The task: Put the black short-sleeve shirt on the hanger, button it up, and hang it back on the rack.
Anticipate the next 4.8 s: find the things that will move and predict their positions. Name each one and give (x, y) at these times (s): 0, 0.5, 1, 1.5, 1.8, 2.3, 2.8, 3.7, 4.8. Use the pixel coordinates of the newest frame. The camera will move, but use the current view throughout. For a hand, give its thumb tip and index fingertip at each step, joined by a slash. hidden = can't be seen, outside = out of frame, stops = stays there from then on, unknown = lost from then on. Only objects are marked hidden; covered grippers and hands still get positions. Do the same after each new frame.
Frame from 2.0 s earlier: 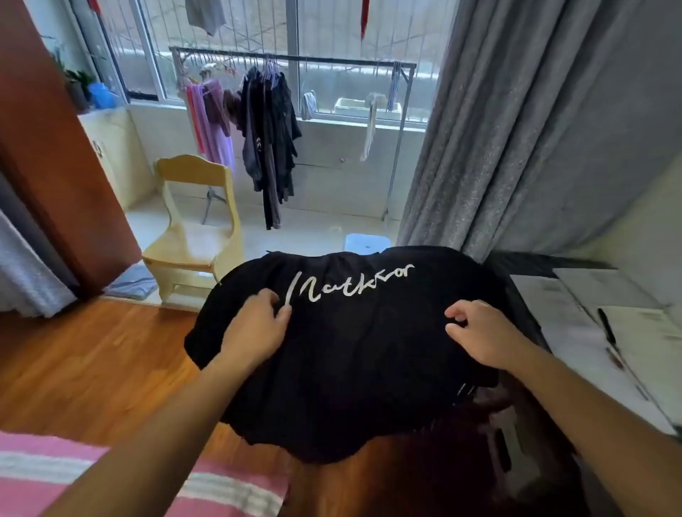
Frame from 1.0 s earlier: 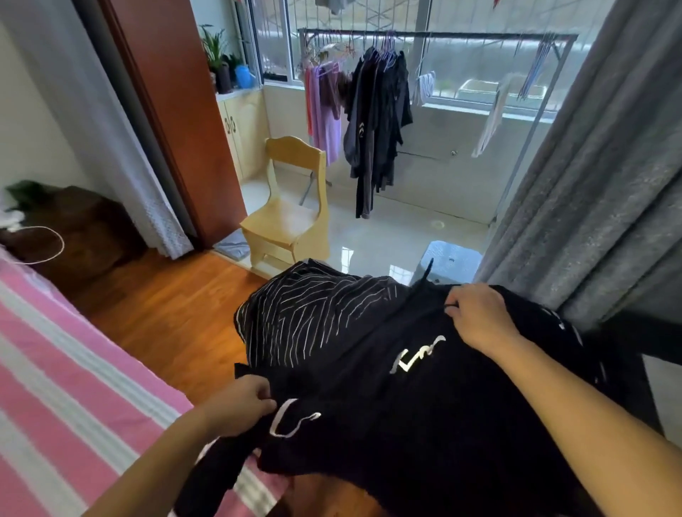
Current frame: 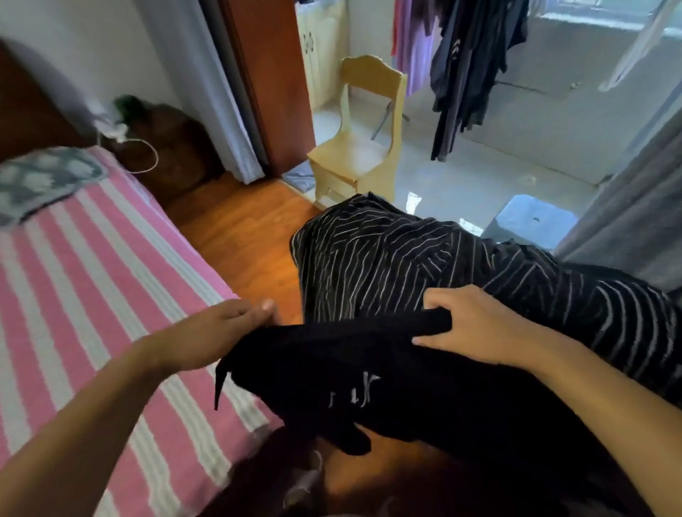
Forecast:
black short-sleeve button-up shirt: (426, 400) outside outside outside outside outside outside outside outside
left hand: (283, 310)/(274, 344) outside unknown
right hand: (411, 339)/(433, 330) outside outside outside unknown

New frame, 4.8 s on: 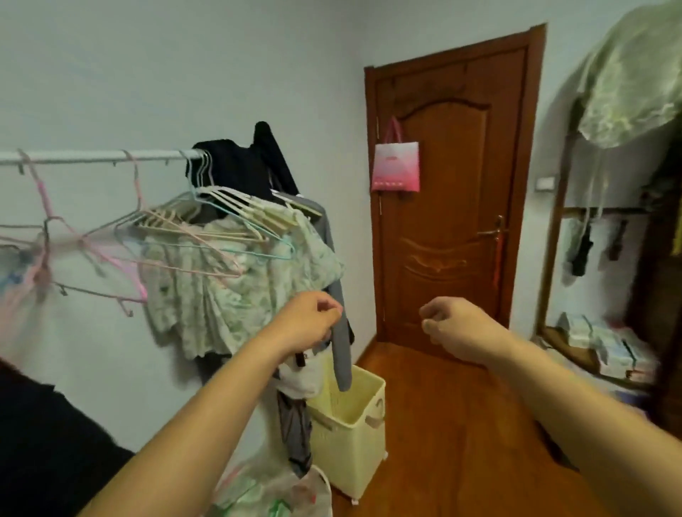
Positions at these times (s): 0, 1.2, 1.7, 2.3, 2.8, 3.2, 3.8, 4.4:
light teal wire hanger: (208, 222) (210, 200) (495, 357) outside hidden hidden hidden hidden
left hand: (335, 313)/(341, 320) (222, 244)/(202, 217) (485, 348)/(497, 339) outside unknown
right hand: (423, 319)/(417, 310) (263, 219)/(266, 238) (579, 430)/(565, 435) unknown

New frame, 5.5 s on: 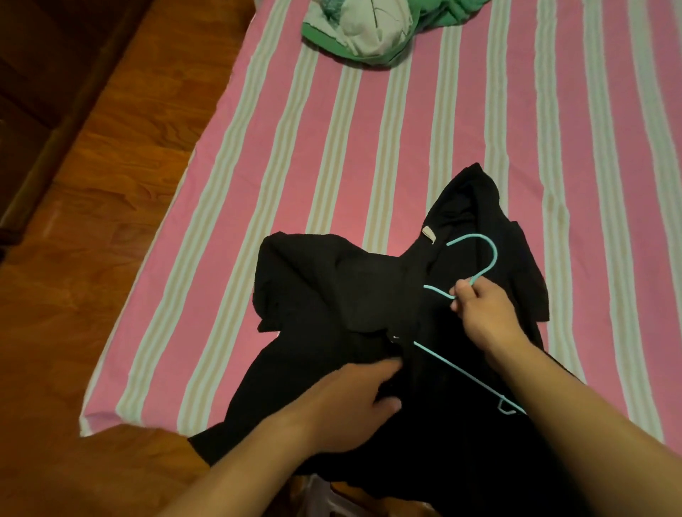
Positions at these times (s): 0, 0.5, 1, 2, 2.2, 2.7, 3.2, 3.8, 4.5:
black short-sleeve button-up shirt: (400, 357) (404, 358) (437, 430) (435, 430) (456, 448) outside hidden hidden hidden
light teal wire hanger: (445, 325) (467, 277) (484, 430) outside outside hidden hidden hidden hidden
left hand: (400, 395)/(413, 362) (357, 250)/(364, 223) (399, 387)/(390, 385) (246, 514)/(268, 442) (427, 310)/(437, 187) unknown
right hand: (462, 282)/(450, 296) (486, 248)/(472, 260) (500, 404)/(477, 403) (479, 275)/(493, 285) outside unknown

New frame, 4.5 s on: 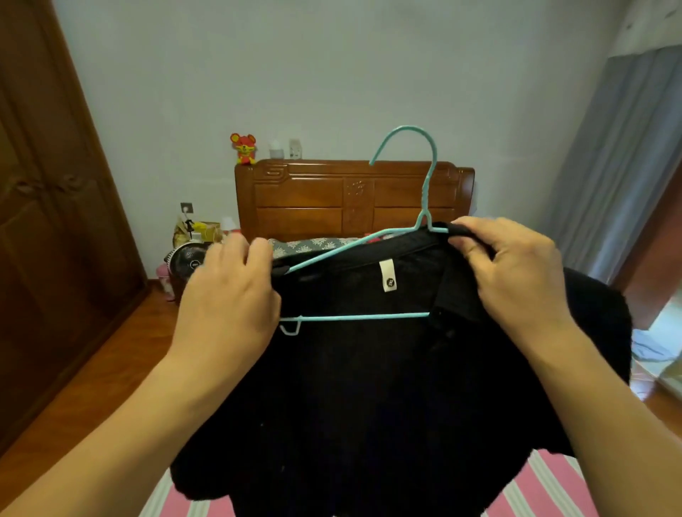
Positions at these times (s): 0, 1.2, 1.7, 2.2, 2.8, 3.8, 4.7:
black short-sleeve button-up shirt: (373, 410) (327, 448) (328, 454) (328, 447) (334, 439) outside outside
light teal wire hanger: (418, 264) (374, 349) (369, 346) (371, 343) (348, 329) (352, 461) (350, 442)
left hand: (266, 287)/(264, 267) (295, 340)/(304, 350) (299, 337)/(303, 333) (274, 329)/(285, 330) (307, 310)/(305, 304) (335, 449)/(330, 455) (335, 485)/(341, 474)
right hand: (457, 234)/(453, 217) (429, 316)/(419, 333) (390, 338)/(402, 313) (416, 354)/(409, 337) (411, 315)/(398, 297) (379, 450)/(381, 454) (357, 478)/(359, 464)

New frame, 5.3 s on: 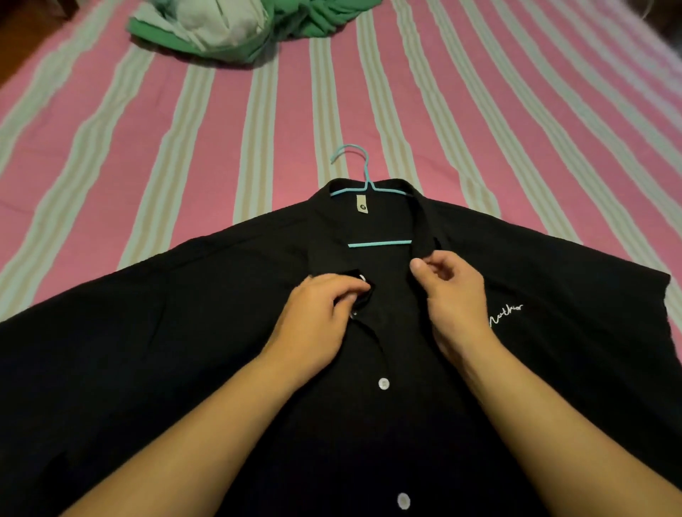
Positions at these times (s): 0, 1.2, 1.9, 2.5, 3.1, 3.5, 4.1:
black short-sleeve button-up shirt: (378, 405) (390, 388) (389, 389) stops
left hand: (352, 291)/(370, 281) (380, 269)/(382, 271) (379, 270)/(383, 280) (389, 267)/(386, 284) (389, 266)/(382, 290) (390, 269)/(386, 293) (382, 272)/(391, 278)
right hand: (412, 262)/(416, 262) (447, 280)/(456, 264) (422, 244)/(432, 260) (394, 289)/(409, 270) (394, 289)/(403, 276) (393, 289)/(398, 272) (387, 290)/(386, 285)

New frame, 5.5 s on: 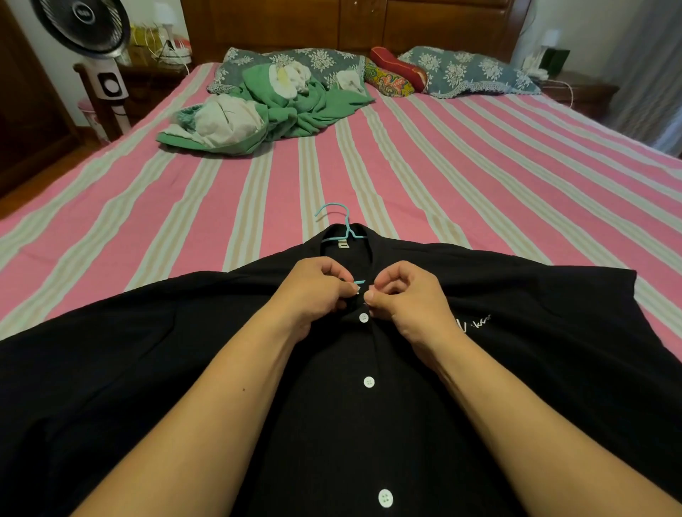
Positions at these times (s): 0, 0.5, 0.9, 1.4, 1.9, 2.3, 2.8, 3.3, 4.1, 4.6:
black short-sleeve button-up shirt: (370, 400) (370, 399) (371, 398) (370, 398) (369, 399) (370, 423) (376, 428) (371, 419) (373, 424) (374, 424)
left hand: (354, 291)/(353, 285) (350, 290)/(352, 294) (345, 294)/(347, 294) (343, 295)/(347, 283) (354, 296)/(347, 287) (333, 327)/(343, 320) (373, 322)/(358, 324) (367, 318)/(362, 325) (373, 327)/(381, 329) (368, 325)/(376, 322)
right hand: (367, 298)/(374, 288) (358, 298)/(359, 293) (362, 295)/(361, 289) (358, 294)/(357, 296) (362, 300)/(361, 297) (382, 314)/(370, 300) (389, 320)/(386, 314) (383, 324)/(390, 332) (403, 327)/(385, 312) (386, 332)/(377, 322)

